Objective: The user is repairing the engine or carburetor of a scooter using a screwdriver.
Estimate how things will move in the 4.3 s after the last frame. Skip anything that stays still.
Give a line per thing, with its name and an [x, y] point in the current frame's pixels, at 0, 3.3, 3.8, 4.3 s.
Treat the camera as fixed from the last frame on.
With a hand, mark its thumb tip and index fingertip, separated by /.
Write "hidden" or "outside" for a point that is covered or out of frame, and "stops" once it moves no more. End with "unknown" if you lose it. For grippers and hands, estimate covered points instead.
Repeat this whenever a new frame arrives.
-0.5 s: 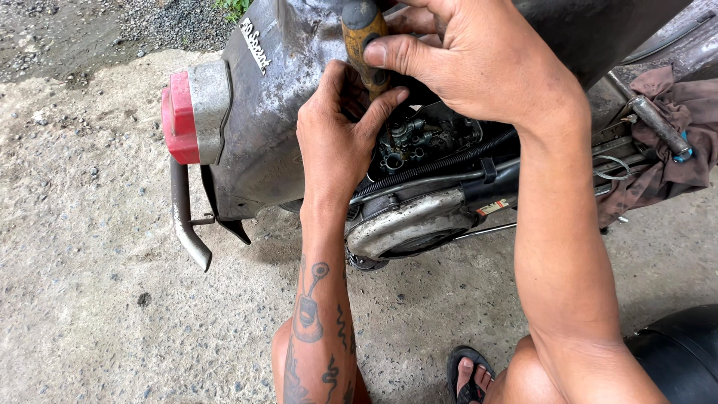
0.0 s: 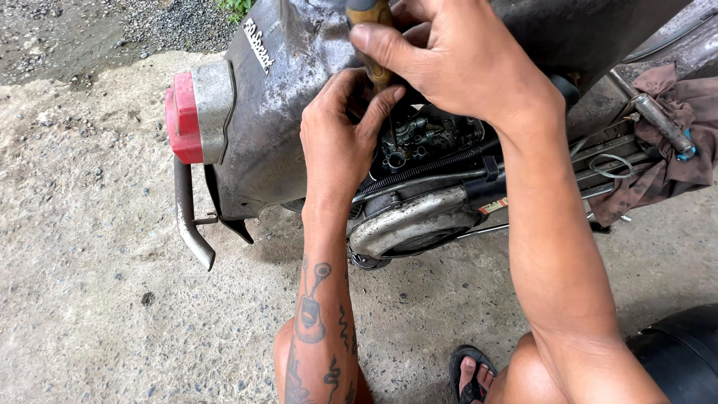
yellow and black handled screwdriver: [378, 67] [388, 74] stops
left hand: [398, 87]/[374, 101] [400, 91]/[390, 90] [402, 94]/[391, 89] [403, 92]/[393, 81]

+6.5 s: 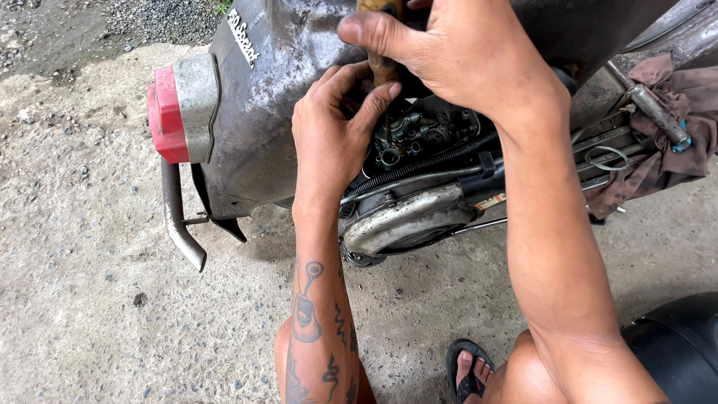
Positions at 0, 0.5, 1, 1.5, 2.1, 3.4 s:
right hand: [354, 26]/[372, 15] [366, 21]/[370, 18] [360, 26]/[379, 13] [366, 19]/[369, 16] [364, 21]/[370, 19] [374, 16]/[400, 26]

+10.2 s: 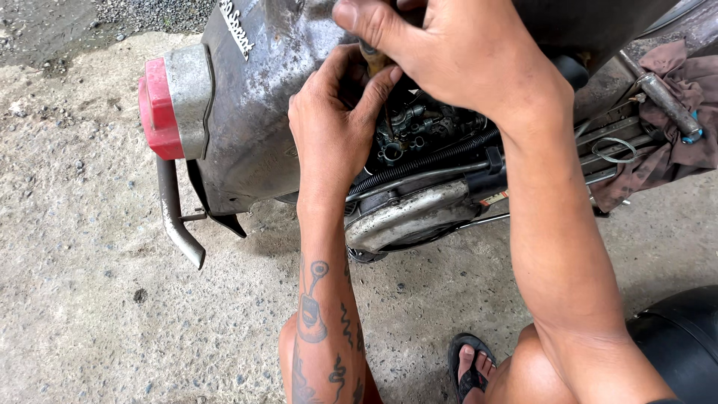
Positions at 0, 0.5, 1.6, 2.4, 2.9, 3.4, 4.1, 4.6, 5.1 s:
left hand: [396, 69]/[376, 72] [398, 70]/[368, 83] [403, 69]/[368, 82] [404, 67]/[362, 90] [405, 68]/[359, 91] [393, 63]/[363, 76] [380, 79]/[368, 73] [390, 78]/[375, 68] [382, 77]/[369, 65]
right hand: [349, 8]/[395, 23] outside/[401, 24] [370, 7]/[411, 38] [370, 11]/[395, 37] [369, 12]/[381, 37] [355, 6]/[380, 31] [350, 6]/[379, 20] [348, 23]/[370, 40] [347, 17]/[361, 33]

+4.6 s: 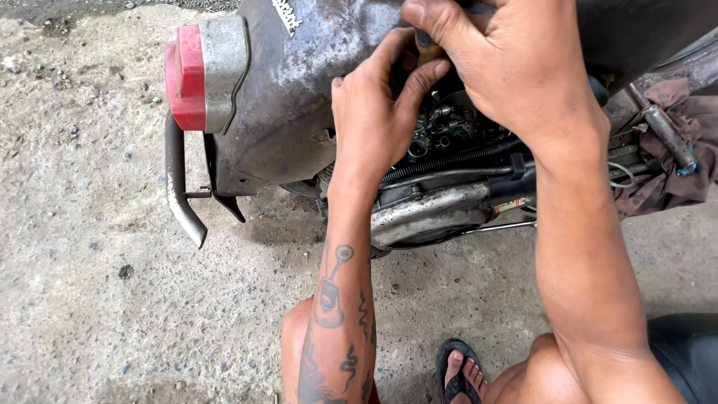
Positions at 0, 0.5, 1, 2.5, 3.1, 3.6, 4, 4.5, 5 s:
yellow and black handled screwdriver: [427, 47] [422, 42] [421, 40] outside [426, 37] [427, 35] [428, 34] [429, 33] [438, 30]
left hand: [444, 61]/[427, 51] [434, 60]/[421, 48] [433, 61]/[418, 45] [429, 69]/[423, 79] [434, 69]/[419, 77] [422, 67]/[431, 66] [419, 65]/[433, 50] [439, 69]/[420, 83] [443, 67]/[422, 73]
right hand: [415, 0]/[435, 19] outside/[425, 12] outside outside outside outside/[406, 16] unknown

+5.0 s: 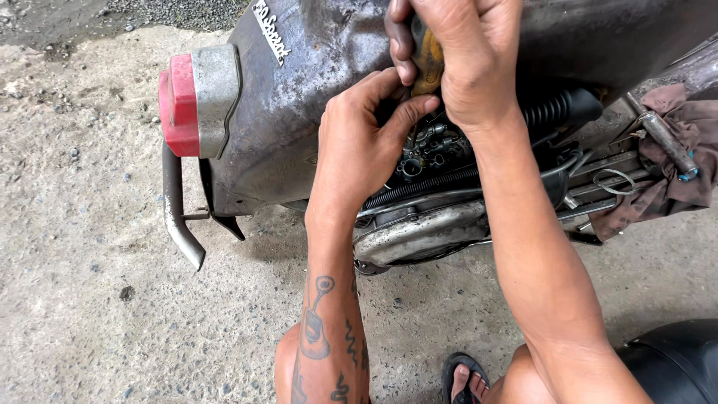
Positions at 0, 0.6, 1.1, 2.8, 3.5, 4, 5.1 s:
yellow and black handled screwdriver: [427, 65] [432, 68] [430, 68] [426, 75] [436, 82] [431, 83] [462, 11]
left hand: [435, 99]/[414, 104] [438, 102]/[414, 111] [435, 103]/[414, 112] [437, 106]/[425, 92] [447, 105]/[416, 118] [441, 105]/[412, 119] [422, 92]/[427, 85]

